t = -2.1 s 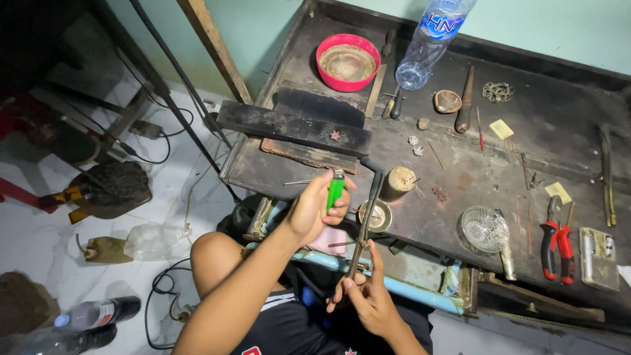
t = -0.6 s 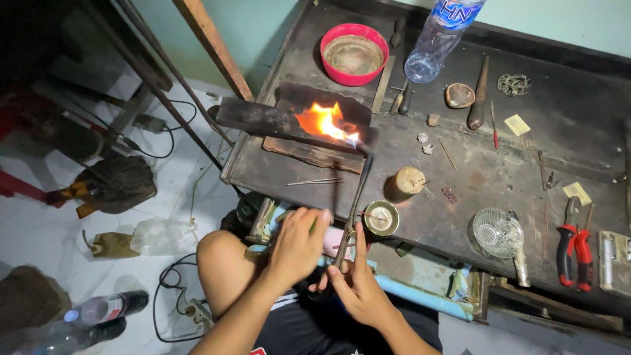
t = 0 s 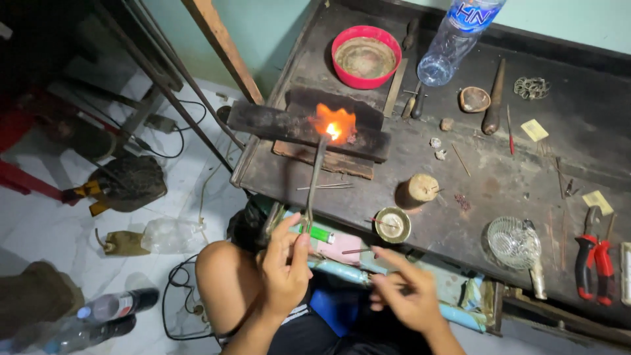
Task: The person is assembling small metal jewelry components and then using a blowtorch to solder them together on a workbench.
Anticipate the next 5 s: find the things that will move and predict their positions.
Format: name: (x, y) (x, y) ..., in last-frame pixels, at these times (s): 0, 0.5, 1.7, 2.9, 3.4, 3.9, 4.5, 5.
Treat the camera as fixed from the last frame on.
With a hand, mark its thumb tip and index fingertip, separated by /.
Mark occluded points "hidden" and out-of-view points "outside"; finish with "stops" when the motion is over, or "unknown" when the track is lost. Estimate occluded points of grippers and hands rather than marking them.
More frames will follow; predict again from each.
slender metal blowtorch: (309, 212) (324, 207) (324, 210) stops
left hand: (303, 239)/(298, 217) (315, 239)/(315, 218) stops
right hand: (376, 278)/(375, 250) (406, 271)/(400, 264) (403, 273)/(396, 264) stops

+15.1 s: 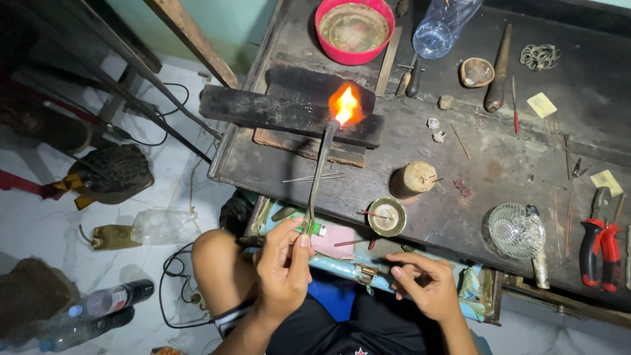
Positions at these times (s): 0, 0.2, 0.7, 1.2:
left hand: (303, 241)/(301, 220) (303, 237)/(302, 215) (305, 233)/(303, 214) (305, 228)/(306, 207)

